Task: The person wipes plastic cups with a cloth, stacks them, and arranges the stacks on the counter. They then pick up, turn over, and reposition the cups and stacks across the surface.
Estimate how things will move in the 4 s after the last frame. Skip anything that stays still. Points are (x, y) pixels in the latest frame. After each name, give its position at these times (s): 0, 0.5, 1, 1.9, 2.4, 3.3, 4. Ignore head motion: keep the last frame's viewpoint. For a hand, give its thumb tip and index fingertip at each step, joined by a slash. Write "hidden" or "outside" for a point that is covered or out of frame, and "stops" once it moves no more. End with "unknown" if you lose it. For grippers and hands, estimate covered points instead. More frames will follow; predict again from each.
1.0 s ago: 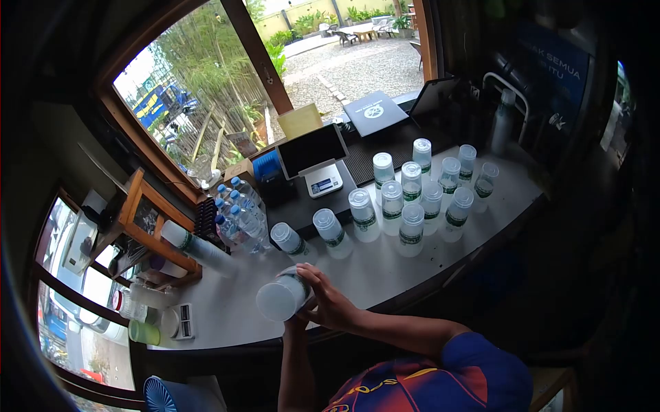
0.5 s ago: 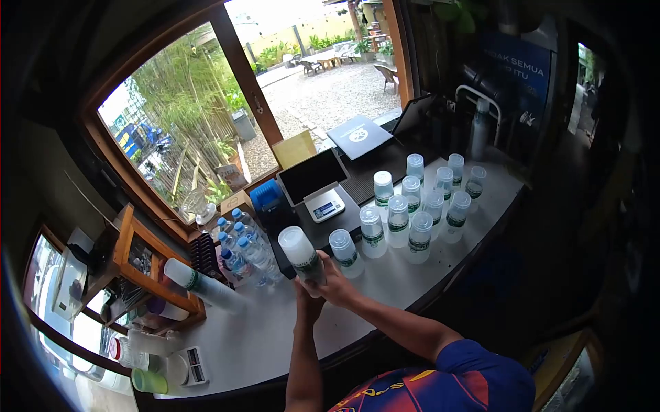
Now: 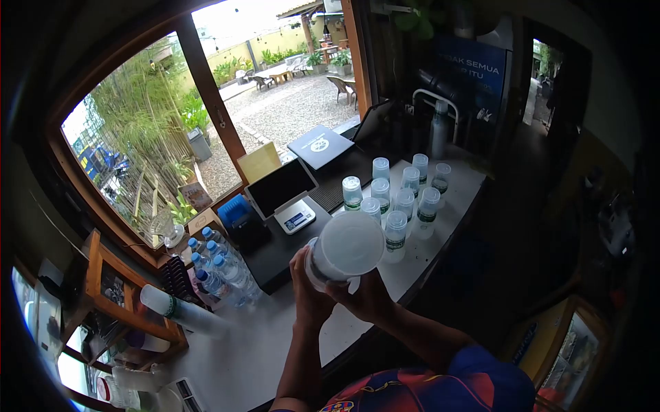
tall stack of clear plastic cups: (342, 250) (332, 283) (477, 227) (375, 222) (332, 186) (342, 235) (217, 302)
short stack of clear plastic cups: hidden hidden hidden hidden (308, 317) (308, 317) (262, 357)
left hand: (346, 280)/(305, 250) (337, 288)/(331, 278) (445, 245)/(429, 204) (392, 250)/(357, 233) (360, 224)/(326, 203) (271, 304)/(240, 306) (248, 354)/(225, 365)
right hand: (324, 291)/(343, 238) (343, 304)/(350, 266) (451, 246)/(450, 211) (401, 243)/(402, 198) (353, 216)/(361, 175) (336, 258)/(347, 231) (229, 329)/(224, 295)

